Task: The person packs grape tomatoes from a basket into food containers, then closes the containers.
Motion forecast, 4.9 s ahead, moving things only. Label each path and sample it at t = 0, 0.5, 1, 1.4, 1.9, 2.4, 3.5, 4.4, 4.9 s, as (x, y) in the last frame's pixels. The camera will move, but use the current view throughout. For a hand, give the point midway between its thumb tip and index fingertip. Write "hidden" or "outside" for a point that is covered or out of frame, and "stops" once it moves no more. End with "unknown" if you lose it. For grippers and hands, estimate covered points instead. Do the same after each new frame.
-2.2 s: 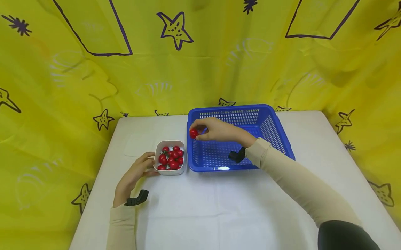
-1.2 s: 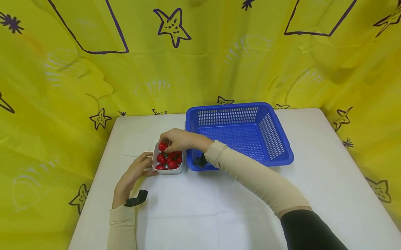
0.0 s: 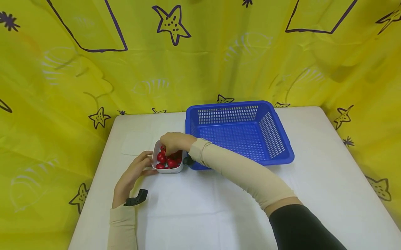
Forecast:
left hand: (157, 157) (156, 157) (143, 153) (130, 153) (129, 158) (134, 152) (127, 145) (121, 145) (112, 146)
right hand: (168, 153) (167, 150) (189, 139) (224, 137) (255, 149) (274, 164) (234, 186) (198, 179) (177, 174)

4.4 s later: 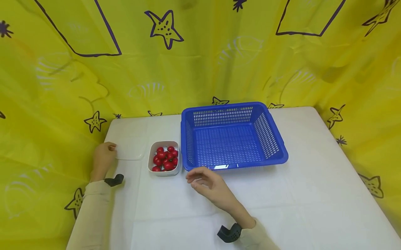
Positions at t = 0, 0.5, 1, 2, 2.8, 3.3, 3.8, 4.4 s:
translucent plastic lid: (129, 149) (125, 150) (119, 149) (125, 150) (134, 151) (143, 152) (151, 155) (160, 155)
left hand: (116, 148) (108, 149) (99, 148) (105, 149) (118, 147) (132, 141) (147, 138) (157, 138)
right hand: (193, 180) (172, 176) (157, 167) (150, 149) (153, 154) (152, 166) (149, 173) (154, 172)

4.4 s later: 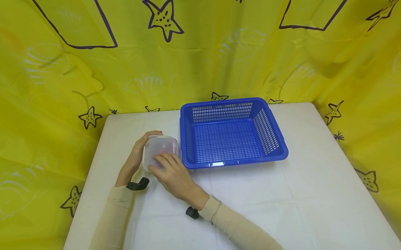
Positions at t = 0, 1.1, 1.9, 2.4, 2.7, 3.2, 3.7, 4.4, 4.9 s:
right hand: (154, 170) (157, 166) (178, 148) (177, 147) (175, 147) (174, 147) (176, 143) (171, 141) (178, 142)

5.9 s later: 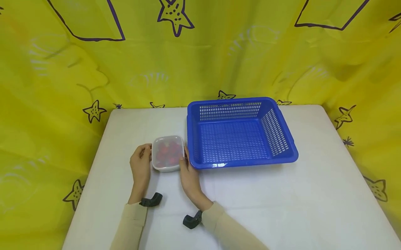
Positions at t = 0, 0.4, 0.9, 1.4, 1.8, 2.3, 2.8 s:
left hand: (153, 146) (155, 150) (163, 151) (162, 151) (163, 150) (159, 149) unknown

